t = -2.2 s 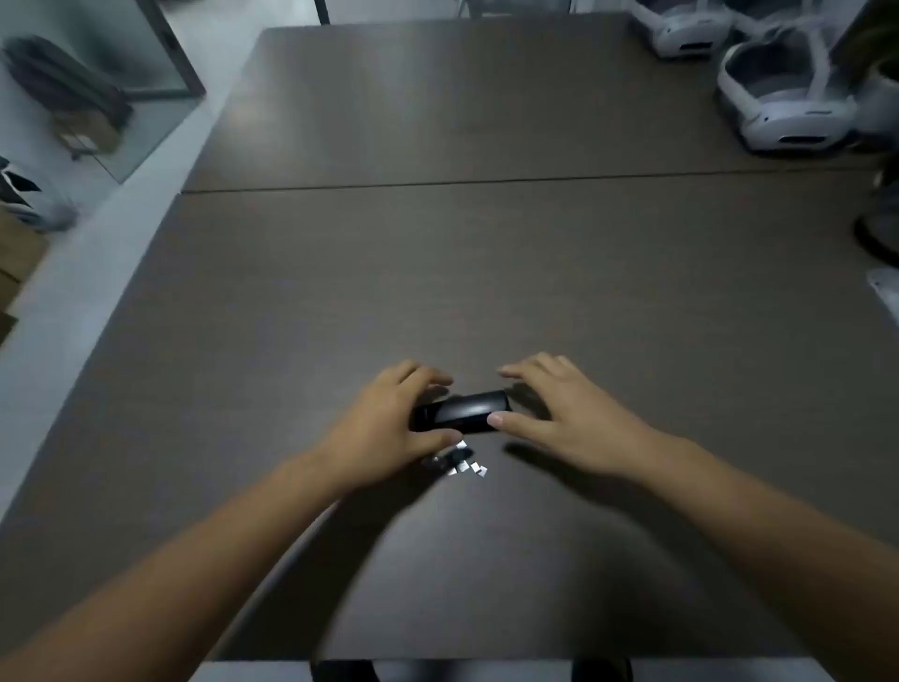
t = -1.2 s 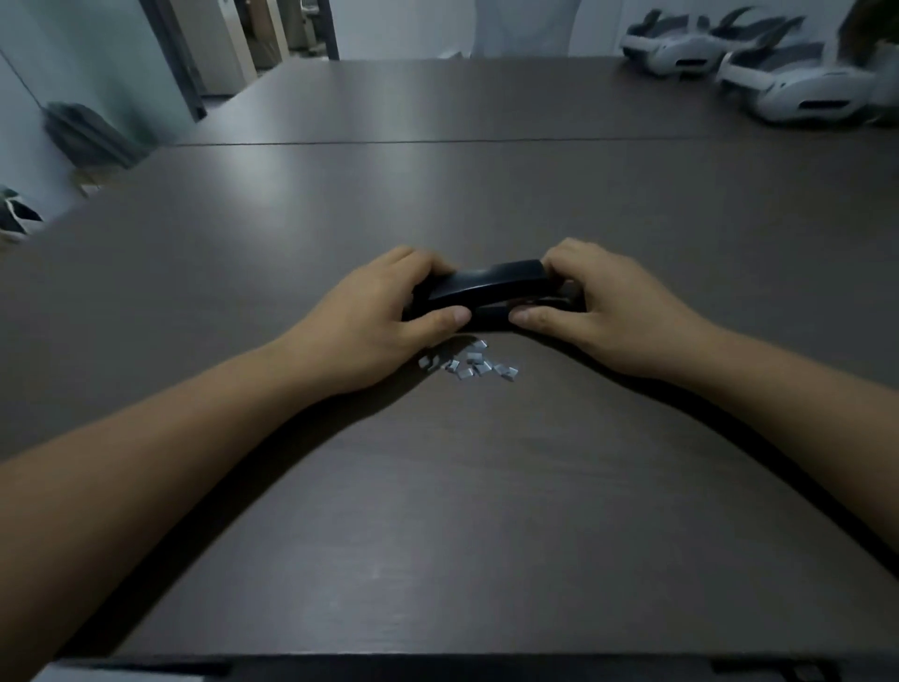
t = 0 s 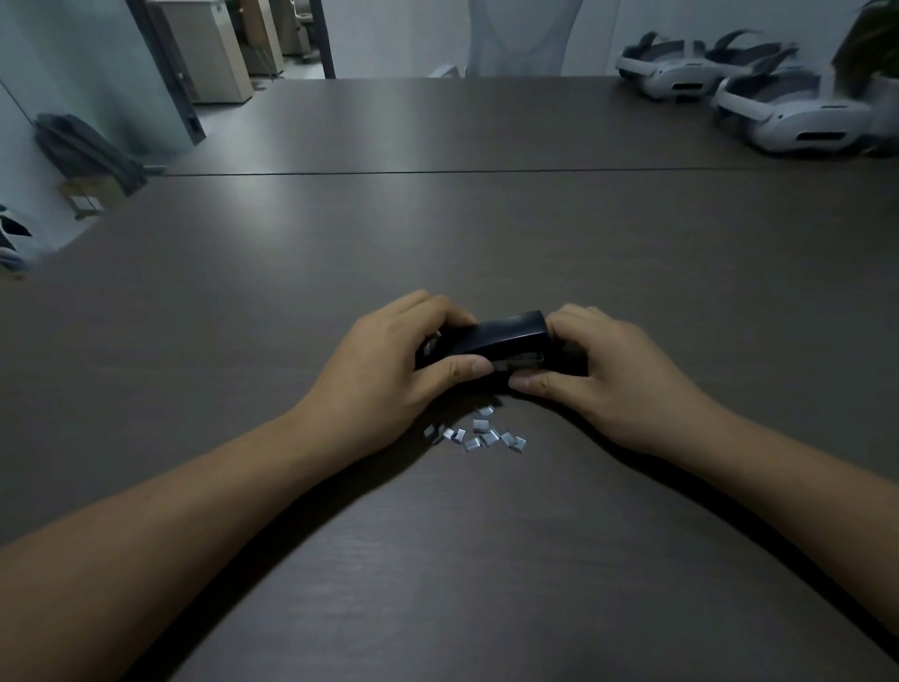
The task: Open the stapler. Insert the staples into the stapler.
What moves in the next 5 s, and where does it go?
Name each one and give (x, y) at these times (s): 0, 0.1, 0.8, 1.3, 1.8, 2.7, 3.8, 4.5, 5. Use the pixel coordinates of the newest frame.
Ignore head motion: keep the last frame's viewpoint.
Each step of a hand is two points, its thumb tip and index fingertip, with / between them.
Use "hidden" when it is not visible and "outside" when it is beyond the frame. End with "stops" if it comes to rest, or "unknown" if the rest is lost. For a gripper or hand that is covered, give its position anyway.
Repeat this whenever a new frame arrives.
black stapler: (492, 349) (489, 347) (446, 368) (411, 371) (415, 367) (437, 371) stops
short silver staple strip: (486, 411) (486, 411) (486, 411) (486, 411) (486, 411) hidden (527, 315) (534, 336) (534, 336)
left hand: (483, 360)/(471, 332) (479, 352)/(464, 328) (402, 346)/(395, 317) (355, 399)/(343, 369) (369, 382)/(372, 328) (411, 416)/(423, 384) (519, 325)/(515, 315) (510, 310)/(499, 312) (488, 297)/(477, 303)
right hand: (518, 380)/(532, 358) (518, 381)/(535, 364) (513, 382)/(538, 371) (510, 384)/(534, 371) (533, 351)/(538, 331) (506, 392)/(507, 390) (538, 332)/(535, 330) (551, 324)/(530, 316) (569, 313)/(558, 307)

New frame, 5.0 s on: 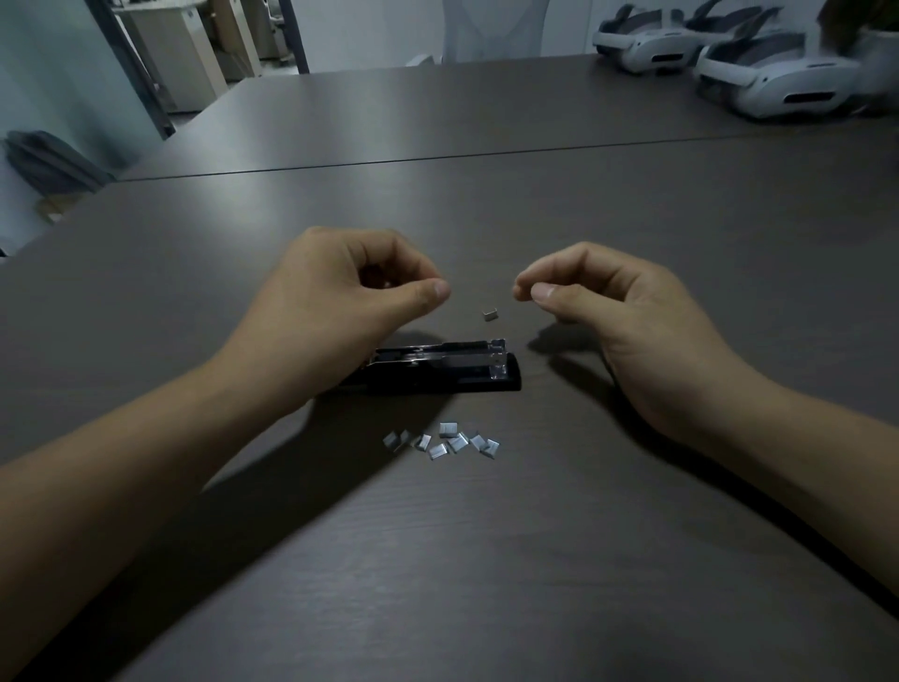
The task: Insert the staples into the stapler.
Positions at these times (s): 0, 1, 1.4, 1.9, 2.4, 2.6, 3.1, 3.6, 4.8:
short silver staple strip: (490, 315) (514, 289) (523, 279) (510, 303) (475, 330) (475, 336) (475, 342) (469, 343) hidden
left hand: (446, 286)/(436, 293) (488, 303)/(496, 294) (508, 295)/(513, 278) (503, 316)/(502, 297) (480, 335)/(471, 319) (482, 339)/(472, 323) (479, 347)/(473, 333) (475, 354)/(471, 338) (470, 379)/(485, 351)
right hand: (539, 298)/(527, 292) (545, 300)/(533, 298) (535, 297)/(523, 305) (524, 322)/(519, 328) (532, 326)/(526, 326) (533, 326)/(527, 328) (531, 329)/(526, 329) (527, 333)/(525, 335) (503, 371)/(498, 357)

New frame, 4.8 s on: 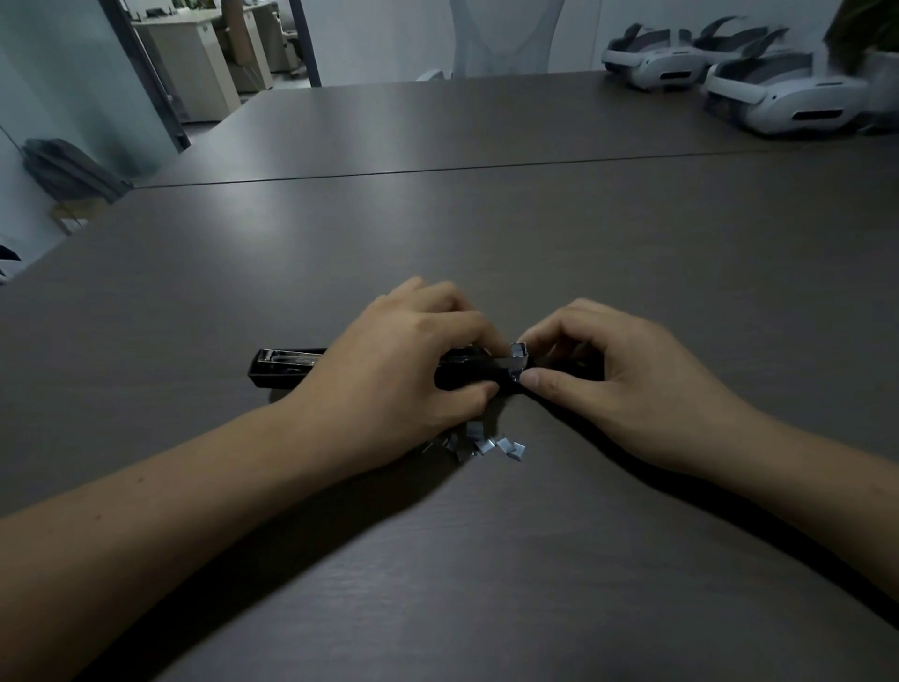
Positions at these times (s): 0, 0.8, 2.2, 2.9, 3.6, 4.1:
short silver staple strip: (504, 446) (504, 443) (519, 356) (498, 340) (490, 349) (485, 353)
left hand: (497, 381)/(512, 355) (524, 452)/(509, 430) (505, 363)/(505, 341) (500, 347)/(496, 332) (495, 349)/(490, 339) (474, 366)/(471, 344)
right hand: (528, 375)/(523, 360) (534, 377)/(522, 354) (540, 363)/(534, 368) (537, 355)/(529, 330) (529, 383)/(517, 339) (528, 387)/(514, 345)

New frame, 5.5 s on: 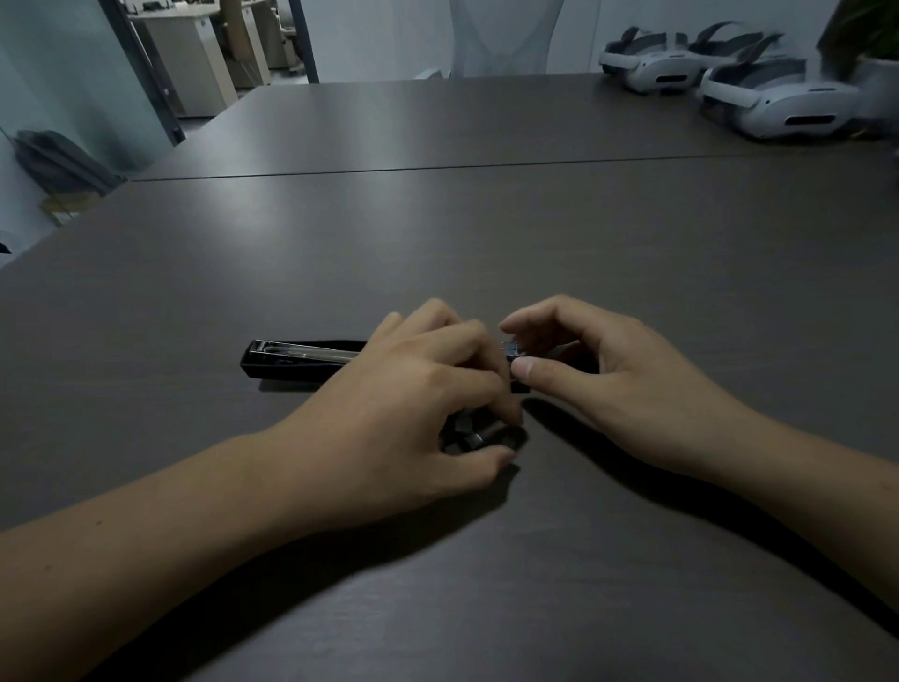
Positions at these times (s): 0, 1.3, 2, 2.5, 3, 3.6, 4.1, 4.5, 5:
short silver staple strip: (514, 439) (518, 348) (504, 348) (473, 339) (473, 348) (477, 348) (478, 346) (482, 349) hidden
left hand: (516, 454)/(518, 424) (502, 352)/(498, 332) (498, 347)/(485, 334) (477, 339)/(471, 333) (480, 341)/(473, 335) (481, 349)/(477, 338) (483, 348)/(480, 337) (479, 357)/(475, 337) (476, 367)/(481, 347)
right hand: (516, 364)/(503, 333) (528, 359)/(497, 358) (527, 355)/(523, 364) (524, 350)/(515, 342) (523, 354)/(515, 342) (512, 372)/(501, 348) (504, 388)/(484, 356) (511, 379)/(500, 355) (518, 372)/(512, 343)

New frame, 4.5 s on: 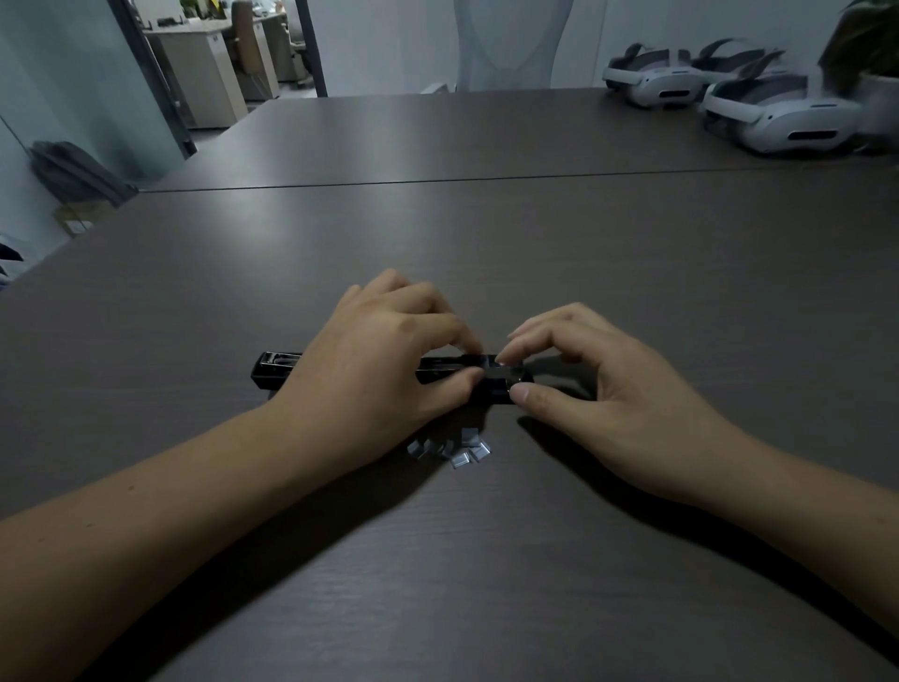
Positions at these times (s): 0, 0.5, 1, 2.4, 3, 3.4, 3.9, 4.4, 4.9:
short silver staple strip: (480, 451) (480, 451) (480, 451) hidden (501, 456) (506, 453) (504, 353) stops
left hand: (486, 369)/(482, 349) (483, 379)/(488, 359) (479, 378)/(471, 365) (496, 453)/(499, 444) (498, 453)/(494, 444) (499, 442)/(493, 439) (482, 344)/(472, 344) (493, 349)/(483, 349) (496, 364)/(491, 338)
right hand: (518, 391)/(507, 367) (524, 384)/(519, 356) (523, 398)/(521, 365) (525, 394)/(519, 360) (522, 389)/(516, 356) (527, 385)/(519, 354) (543, 357)/(501, 373) (521, 372)/(524, 381) (522, 365)/(522, 377)

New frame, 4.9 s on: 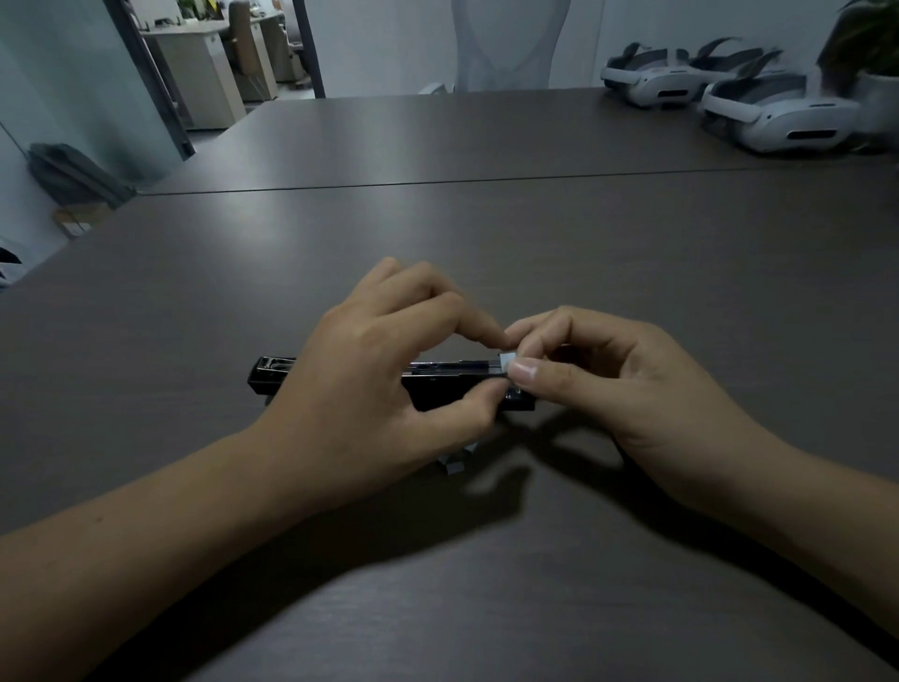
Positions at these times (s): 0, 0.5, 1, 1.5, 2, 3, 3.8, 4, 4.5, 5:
short silver staple strip: (507, 361) (485, 346) (477, 360) (474, 366) (474, 368) hidden hidden hidden hidden hidden
short silver staple strip: (469, 446) (469, 446) (469, 446) (469, 446) (469, 446) (472, 436) (487, 356) (505, 359) (512, 367) (503, 366)
left hand: (494, 371)/(490, 344) (483, 350)/(479, 335) (477, 365)/(476, 354) (475, 373)/(480, 358) (462, 387)/(460, 370) (483, 450)/(485, 428) (475, 361)/(472, 342) (491, 363)/(490, 345) (498, 376)/(494, 354) (496, 353)/(475, 343)
right hand: (520, 372)/(521, 383) (520, 364)/(518, 364) (523, 374)/(517, 352) (522, 374)/(516, 352) (524, 379)/(519, 358) (517, 393)/(511, 357) (519, 382)/(510, 360) (519, 377)/(501, 362) (528, 370)/(508, 373) (520, 367)/(509, 373)

